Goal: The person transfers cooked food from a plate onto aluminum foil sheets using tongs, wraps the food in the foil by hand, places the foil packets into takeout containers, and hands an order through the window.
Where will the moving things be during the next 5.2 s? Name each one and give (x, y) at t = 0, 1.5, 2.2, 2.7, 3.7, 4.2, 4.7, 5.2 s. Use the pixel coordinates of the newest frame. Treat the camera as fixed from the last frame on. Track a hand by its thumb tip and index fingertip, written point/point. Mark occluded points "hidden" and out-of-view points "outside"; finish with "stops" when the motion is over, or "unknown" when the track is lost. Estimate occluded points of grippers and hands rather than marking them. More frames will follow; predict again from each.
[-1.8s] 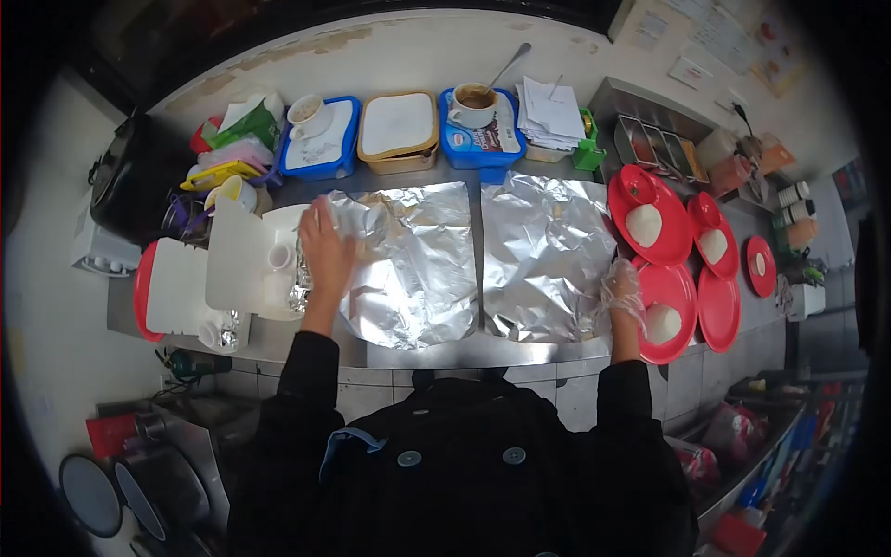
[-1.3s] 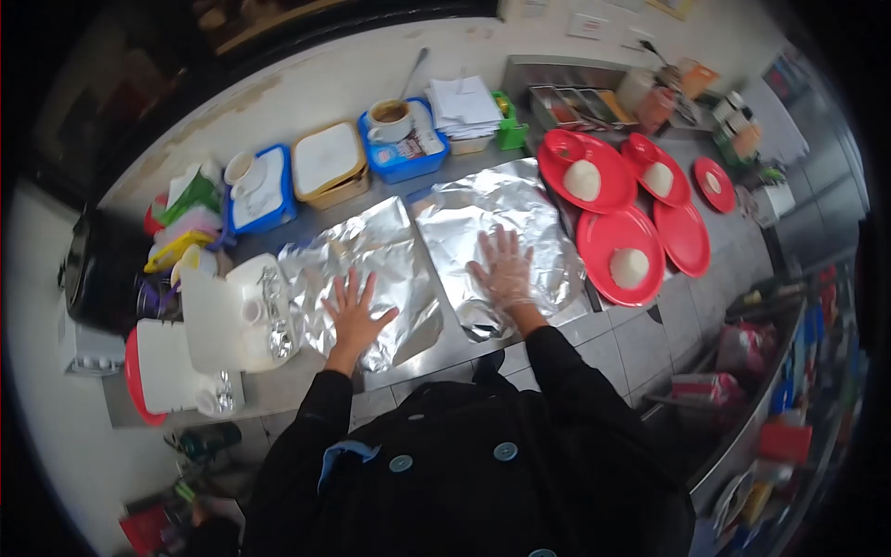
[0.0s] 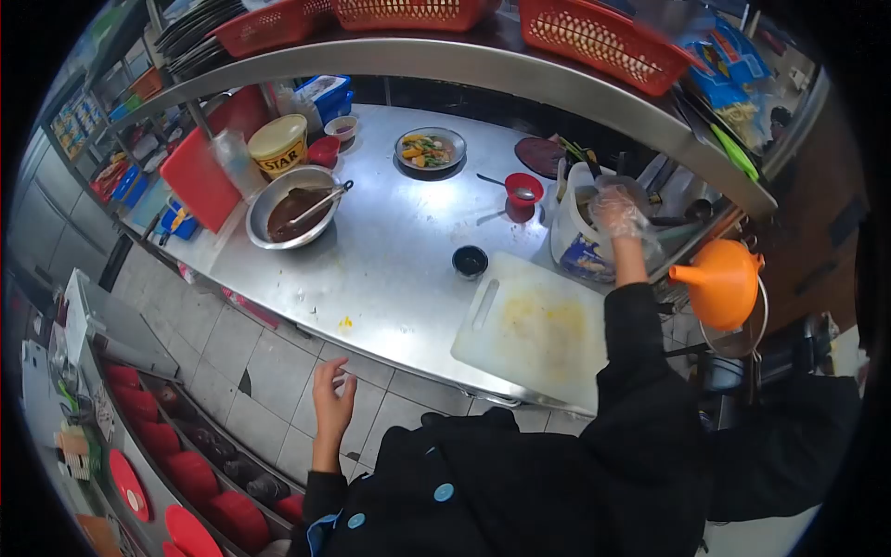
round metal plate: (430, 150) (383, 210) outside outside outside stops
metal tongs: hidden (612, 228) (226, 509) outside outside outside outside outside
left hand: (352, 378)/(346, 360) (372, 260)/(376, 264) outside outside outside outside unknown
right hand: (600, 197)/(602, 193) (604, 251)/(613, 250) (263, 513)/(244, 487) outside outside outside outside outside

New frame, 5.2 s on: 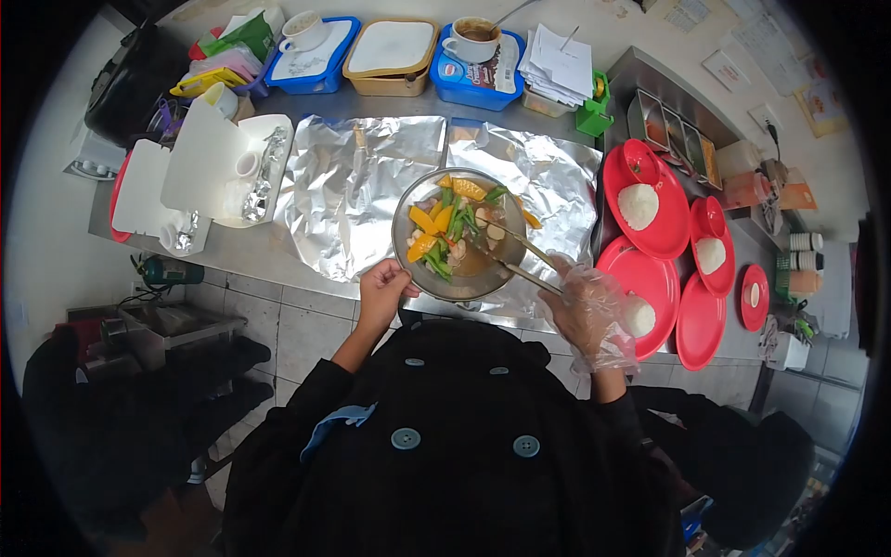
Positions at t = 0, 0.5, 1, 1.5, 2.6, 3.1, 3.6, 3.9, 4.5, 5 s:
round metal plate: (458, 234) (468, 238) (456, 255) (475, 244) (465, 237) (463, 237) (462, 236) (460, 237) stops
metal tongs: (518, 259) (532, 217) (558, 225) (518, 231) (525, 228) (545, 220) (549, 217) (539, 215) (537, 223) (567, 222)
left hand: (408, 270)/(411, 272) (413, 270)/(415, 274) (402, 285)/(402, 290) (416, 268)/(415, 271) (412, 268)/(412, 272) (411, 269)/(411, 274) (407, 268)/(409, 270) (408, 269)/(408, 273) (401, 275)/(403, 279) (402, 275)/(404, 280)
right hand: (548, 293)/(557, 256) (559, 246)/(561, 215) (584, 260)/(594, 232) (555, 244)/(551, 218) (563, 254)/(569, 234) (583, 246)/(588, 232) (580, 242)/(584, 218) (580, 236)/(580, 213) (567, 253)/(571, 229) (596, 243)/(601, 226)

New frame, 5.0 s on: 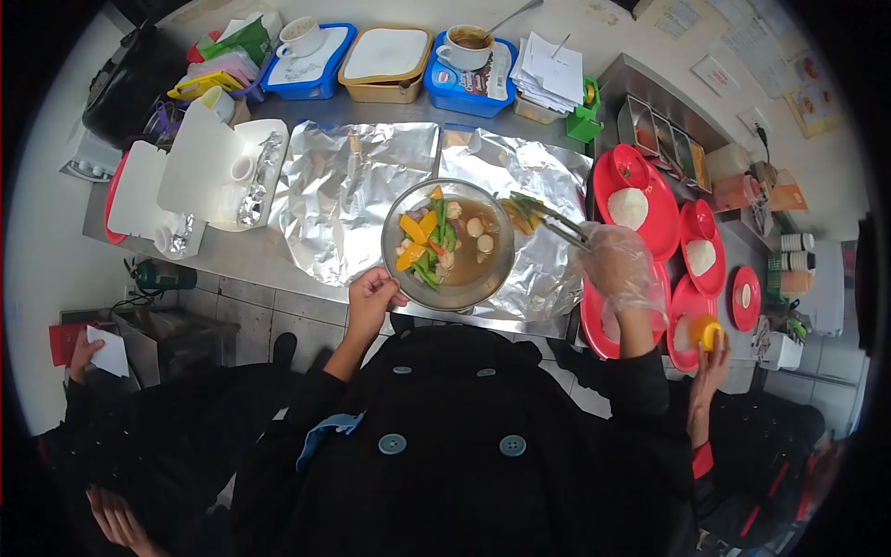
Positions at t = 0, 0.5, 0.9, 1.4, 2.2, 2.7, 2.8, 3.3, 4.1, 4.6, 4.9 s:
round metal plate: (447, 244) (420, 239) (359, 223) (338, 226) (350, 224) (345, 221) (343, 222) (343, 220) (352, 220) (351, 217) (351, 212)
metal tongs: (558, 226) (557, 219) (392, 252) (372, 218) (513, 202) (385, 214) (382, 215) (380, 240) (396, 234) (539, 222) (407, 246)
left hand: (395, 279)/(398, 284) (370, 283)/(372, 286) (334, 278)/(337, 281) (319, 281)/(323, 284) (326, 277)/(329, 279) (325, 276)/(328, 279) (325, 277)/(327, 278) (326, 276)/(326, 278) (329, 275)/(332, 278) stops
right hand: (587, 245)/(591, 228) (580, 254)/(586, 231) (432, 270)/(425, 229) (404, 236)/(407, 211) (539, 236)/(549, 206) (427, 232)/(419, 198) (423, 235)/(415, 201) (423, 256)/(413, 225) (441, 256)/(432, 223) (561, 257)/(571, 233) (449, 266)/(444, 227)

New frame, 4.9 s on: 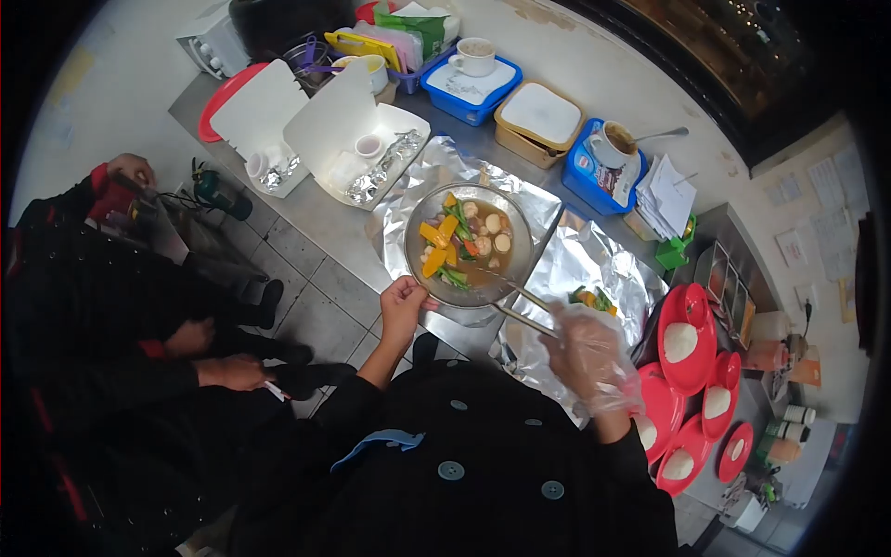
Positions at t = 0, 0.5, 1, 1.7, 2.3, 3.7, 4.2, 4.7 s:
round metal plate: (468, 245) (462, 247) (433, 258) (433, 259) (451, 253) (472, 256) (518, 266) (537, 276)
metal tongs: (519, 304) (474, 269) (501, 236) (489, 271) (626, 331) (573, 290) (590, 308) (633, 347)
left hand: (423, 284)/(425, 288) (421, 289)/(422, 295) (395, 301)/(396, 307) (392, 303)/(393, 307) (406, 293)/(406, 298) (424, 291)/(425, 296) (465, 290)/(464, 297) (485, 294)/(485, 298)
right hand: (547, 336)/(558, 302) (488, 296)/(505, 274) (524, 271)/(537, 249) (533, 302)/(529, 282) (630, 364)/(642, 345) (602, 324)/(604, 303) (611, 341)/(617, 320) (637, 385)/(649, 366)

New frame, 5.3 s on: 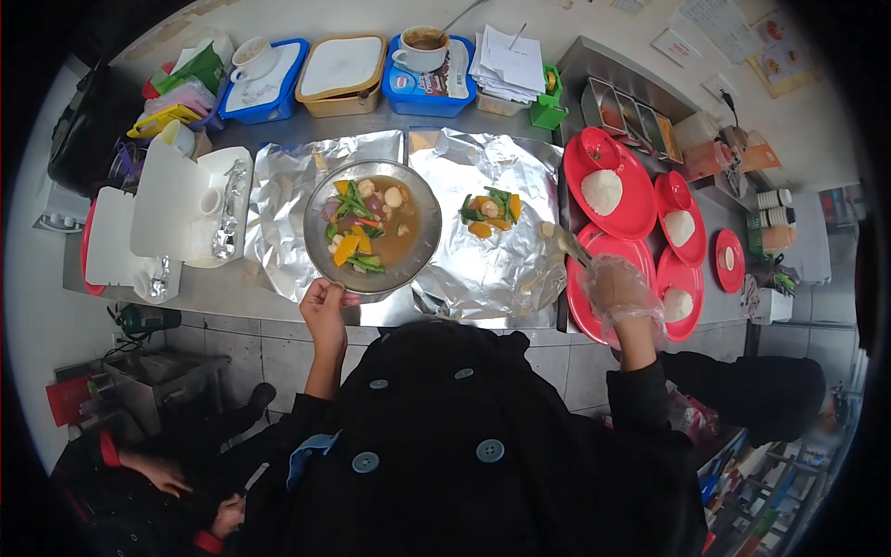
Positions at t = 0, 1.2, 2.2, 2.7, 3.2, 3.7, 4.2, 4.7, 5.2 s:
round metal plate: (372, 227) (299, 255) (311, 252) (325, 239) (318, 239) (315, 244) (315, 242) (306, 258) (304, 276)
metal tongs: (571, 246) (345, 262) (360, 262) (482, 221) (529, 233) (531, 231) (431, 249) (346, 253) (343, 238)
left hand: (337, 282)/(339, 287) (295, 316)/(298, 317) (301, 314)/(304, 315) (306, 303)/(308, 309) (300, 301)/(302, 309) (298, 305)/(300, 312) (301, 304)/(304, 308) (301, 315)/(305, 319) (300, 331)/(304, 336)
right hand: (583, 273)/(600, 271) (389, 278)/(378, 246) (402, 275)/(395, 245) (510, 261)/(519, 235) (550, 267)/(556, 241) (550, 267)/(557, 238) (454, 278)/(459, 237) (384, 263)/(361, 229) (386, 249)/(371, 219)

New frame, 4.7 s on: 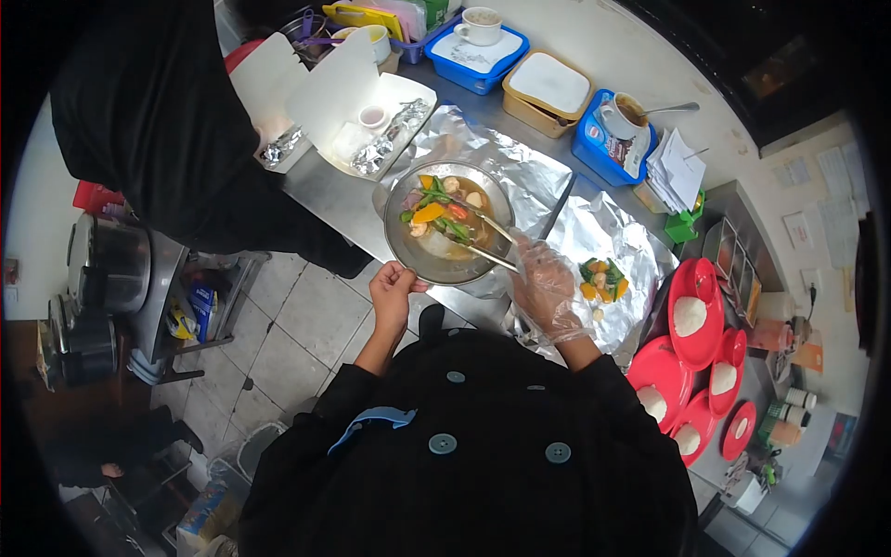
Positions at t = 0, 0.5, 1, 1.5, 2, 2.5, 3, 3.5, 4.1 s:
round metal plate: (448, 223) (436, 237) (428, 249) (424, 252) (421, 257) (420, 251) (461, 245) (451, 236) (449, 249)
metal tongs: (491, 242) (491, 228) (504, 220) (501, 228) (520, 220) (485, 273) (489, 256) (501, 262) (481, 230)
left hand: (411, 267)/(412, 273) (400, 280)/(401, 286) (392, 294)/(391, 301) (382, 300)/(382, 307) (380, 303)/(381, 309) (383, 297)/(383, 305) (414, 283)/(413, 291) (407, 280)/(408, 286) (406, 292)/(405, 300)
right hand: (516, 271)/(518, 232) (521, 260)/(524, 229) (524, 253)/(534, 220) (512, 257)/(527, 225) (530, 249)/(547, 219) (524, 301)/(526, 271) (529, 290)/(530, 254) (533, 295)/(536, 256) (518, 261)/(518, 230)

